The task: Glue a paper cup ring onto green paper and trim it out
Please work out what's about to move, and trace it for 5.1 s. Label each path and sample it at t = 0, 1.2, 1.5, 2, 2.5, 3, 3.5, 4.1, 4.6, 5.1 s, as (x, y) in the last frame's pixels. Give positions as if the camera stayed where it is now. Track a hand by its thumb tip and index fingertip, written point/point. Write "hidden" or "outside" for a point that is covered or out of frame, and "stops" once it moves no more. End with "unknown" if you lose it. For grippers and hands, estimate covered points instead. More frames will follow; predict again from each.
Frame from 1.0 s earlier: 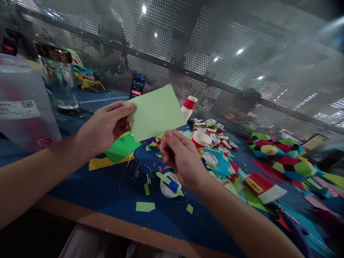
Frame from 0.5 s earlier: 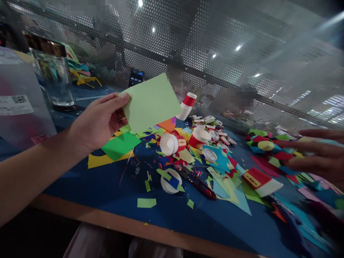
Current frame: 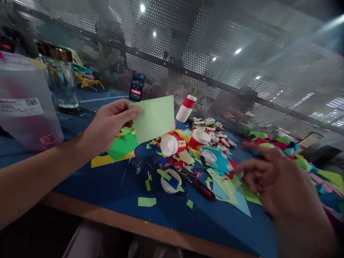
light green paper sheet: (154, 119) (175, 156) (194, 197) (251, 191) (260, 216) (218, 231) (180, 214) (186, 234) stops
white paper cup bottom ring: (171, 181) (171, 181) (171, 181) (171, 181) (182, 206) (165, 183) (161, 181) (191, 202) (173, 198) (171, 203)
left hand: (141, 110)/(137, 112) (164, 139)/(159, 134) (183, 175)/(180, 157) (190, 221)/(193, 192) (182, 221)/(189, 179) (167, 193)/(168, 184) (162, 196)/(163, 184) (200, 199)/(190, 211) (172, 198)/(173, 191) (171, 200)/(175, 191)

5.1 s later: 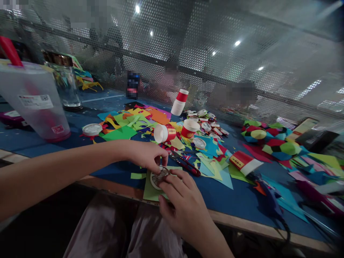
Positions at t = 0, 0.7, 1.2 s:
left hand: (159, 174)/(164, 169) (139, 164)/(151, 172) (140, 201)/(151, 202)

